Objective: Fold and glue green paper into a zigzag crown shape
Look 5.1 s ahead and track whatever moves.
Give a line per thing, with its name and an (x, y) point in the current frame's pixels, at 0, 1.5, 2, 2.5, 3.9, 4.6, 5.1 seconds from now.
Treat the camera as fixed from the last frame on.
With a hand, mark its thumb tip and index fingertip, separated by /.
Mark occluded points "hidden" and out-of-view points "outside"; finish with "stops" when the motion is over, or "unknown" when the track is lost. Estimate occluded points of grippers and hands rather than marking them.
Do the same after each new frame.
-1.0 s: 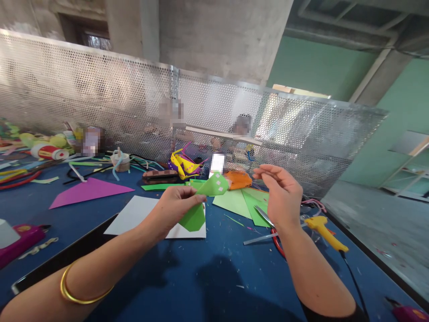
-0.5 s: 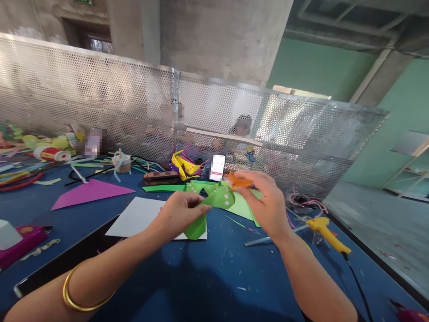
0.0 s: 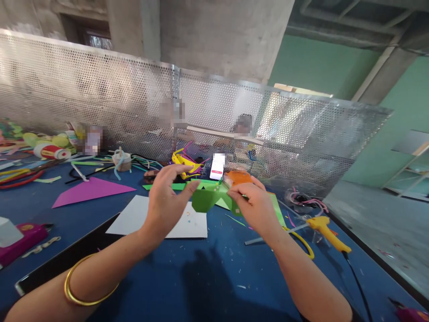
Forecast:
green paper cutout with gems: (216, 196) (224, 200) (221, 215) (221, 211) (226, 223) stops
yellow hot glue gun: (326, 232) (323, 227) (320, 225) (323, 204) (263, 245) stops
left hand: (199, 182)/(195, 175) (210, 194)/(201, 181) (210, 196)/(208, 185) (209, 197)/(207, 188) (221, 209)/(217, 191) stops
right hand: (229, 192)/(228, 199) (318, 232)/(322, 230) (316, 228)/(320, 228) (314, 209)/(310, 210) (247, 243)/(251, 249) (247, 244)/(252, 251) (247, 244)/(254, 253)

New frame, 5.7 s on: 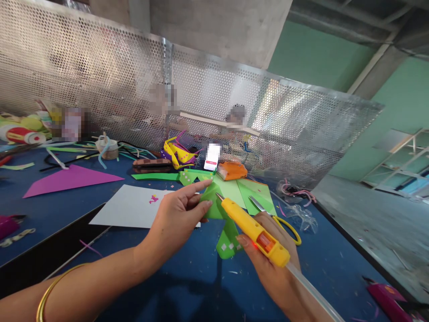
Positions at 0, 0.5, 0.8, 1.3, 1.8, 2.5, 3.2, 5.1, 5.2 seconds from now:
green paper cutout with gems: (221, 214) (221, 214) (221, 214) (222, 214) (222, 214) (222, 215) (222, 211) (165, 181) (165, 181)
yellow hot glue gun: (255, 233) (256, 233) (256, 233) (257, 232) (258, 232) (256, 231) (290, 198) (306, 223) (306, 223)
left hand: (215, 200)/(211, 181) (216, 200)/(211, 181) (216, 199)/(210, 181) (216, 201)/(211, 182) (216, 201)/(211, 182) (216, 201)/(212, 182) (213, 196)/(209, 184) (149, 178)/(147, 178) (147, 178)/(146, 178)
right hand: (241, 233)/(248, 241) (241, 231)/(249, 240) (241, 232)/(250, 242) (243, 230)/(249, 240) (242, 233)/(249, 240) (242, 232)/(249, 241) (279, 202)/(274, 208) (195, 195)/(194, 197) (193, 199)/(192, 203)

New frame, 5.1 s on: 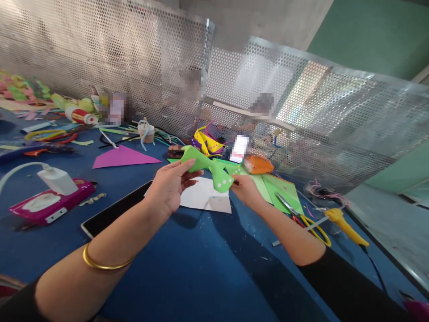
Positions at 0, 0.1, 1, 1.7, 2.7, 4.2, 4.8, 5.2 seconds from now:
green paper cutout with gems: (210, 165) (210, 166) (212, 167) (213, 168) (250, 203) (249, 214) (257, 218) (253, 218)
left hand: (196, 161)/(194, 161) (195, 160)/(193, 160) (196, 167)/(197, 164) (197, 169)/(198, 166) (246, 203)/(243, 201) (247, 208)/(244, 210) stops

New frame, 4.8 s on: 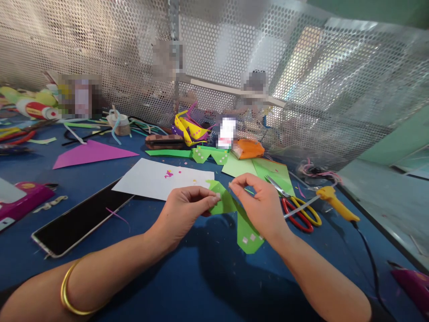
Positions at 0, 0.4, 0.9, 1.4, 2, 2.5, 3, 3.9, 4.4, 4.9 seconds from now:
green paper cutout with gems: (234, 209) (230, 209) (231, 206) (228, 210) (225, 214) (225, 214) (232, 211) (231, 218) (234, 218) (233, 214)
small square gem: hidden hidden hidden hidden hidden hidden (217, 193) (221, 202) (224, 208) hidden
left hand: (223, 197)/(220, 203) (221, 199)/(221, 203) (221, 203)/(220, 202) (221, 203)/(219, 184) (221, 208)/(221, 187) (221, 207)/(221, 187) (225, 203)/(219, 186) (225, 202)/(220, 197) (227, 208)/(220, 211) (224, 206)/(222, 205)
right hand: (233, 184)/(230, 190) (223, 193)/(224, 197) (227, 190)/(229, 197) (223, 194)/(225, 201) (222, 194)/(223, 200) (223, 194)/(226, 196) (224, 196)/(223, 196) (228, 201)/(226, 205) (231, 199)/(227, 202) (226, 197)/(224, 200)

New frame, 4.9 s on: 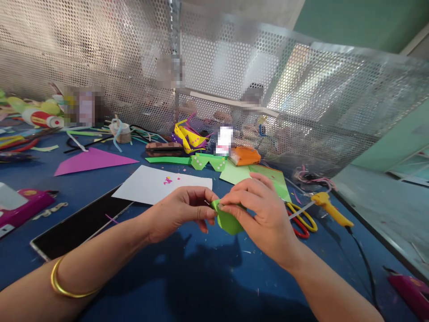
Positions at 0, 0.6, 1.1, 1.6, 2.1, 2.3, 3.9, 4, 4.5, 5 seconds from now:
green paper cutout with gems: (229, 219) (228, 212) (231, 212) (226, 224) (226, 219) (230, 199) stops
yellow hot glue gun: (330, 207) (330, 207) (330, 207) (330, 207) (330, 207) (330, 207) (332, 171) (315, 178) (254, 231) (251, 233)
small square gem: hidden hidden (221, 206) (221, 200) (221, 194) (221, 192) (204, 182) (204, 183) (207, 186) (208, 186)
left hand: (221, 211)/(220, 210) (221, 212)/(219, 210) (221, 214)/(218, 211) (229, 214)/(215, 221) (226, 208)/(217, 212) (211, 187)/(204, 191) (210, 195)/(205, 198) (210, 195)/(207, 197) (215, 199)/(213, 202) (214, 200)/(212, 204)
right hand: (223, 203)/(221, 206) (224, 202)/(223, 206) (234, 194)/(226, 190) (226, 204)/(220, 194) (231, 202)/(224, 200) (238, 190)/(234, 187) (313, 176)/(304, 179) (302, 184)/(292, 184) (241, 233)/(243, 237) (241, 235)/(245, 238)

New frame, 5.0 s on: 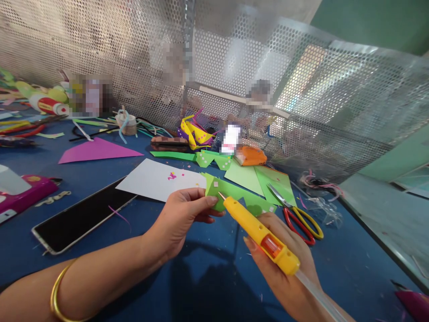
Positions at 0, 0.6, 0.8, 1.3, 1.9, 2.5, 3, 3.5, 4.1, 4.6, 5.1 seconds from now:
yellow hot glue gun: (261, 236) (260, 235) (260, 236) (260, 236) (260, 235) (261, 235) (261, 234) (261, 234) (262, 234) (265, 237) (268, 242)

